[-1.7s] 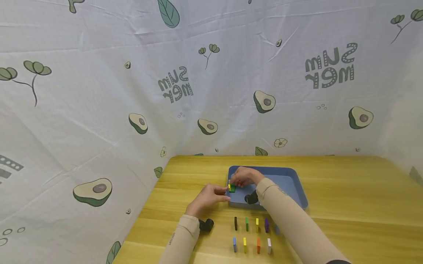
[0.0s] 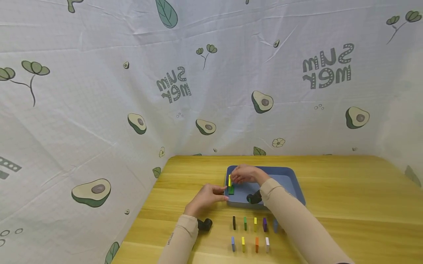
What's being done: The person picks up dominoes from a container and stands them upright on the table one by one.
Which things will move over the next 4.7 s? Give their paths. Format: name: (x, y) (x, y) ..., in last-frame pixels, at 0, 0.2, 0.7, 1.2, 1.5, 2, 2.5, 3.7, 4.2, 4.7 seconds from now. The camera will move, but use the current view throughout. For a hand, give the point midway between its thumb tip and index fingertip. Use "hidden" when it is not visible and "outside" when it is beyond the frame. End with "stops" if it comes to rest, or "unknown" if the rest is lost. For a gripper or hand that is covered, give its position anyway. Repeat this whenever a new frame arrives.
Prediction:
yellow domino: (230, 180) (231, 178) (232, 174) (238, 175) (242, 178) (251, 185) (262, 201) (279, 241) (278, 244) (278, 245)
right hand: (239, 179) (240, 177) (240, 172) (247, 172) (251, 175) (261, 184) (272, 200) (291, 243) (290, 246) (288, 248)

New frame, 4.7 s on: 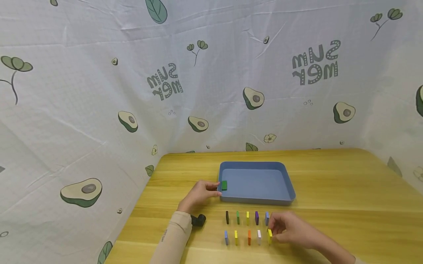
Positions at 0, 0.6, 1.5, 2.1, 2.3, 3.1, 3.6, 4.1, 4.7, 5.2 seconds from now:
right hand: (280, 239) (280, 240) (282, 226) (256, 187) (246, 181) (236, 178) (234, 182) (235, 184) stops

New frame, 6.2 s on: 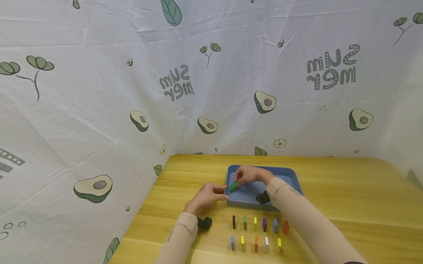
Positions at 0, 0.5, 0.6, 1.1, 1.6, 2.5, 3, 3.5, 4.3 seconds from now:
green domino: (234, 186) (237, 181) (238, 181) (249, 182) (265, 193) (291, 234) (291, 244) (290, 248) (289, 247)
right hand: (245, 185) (245, 179) (245, 178) (255, 179) (273, 192) (298, 236) (300, 245) (297, 251) (297, 250)

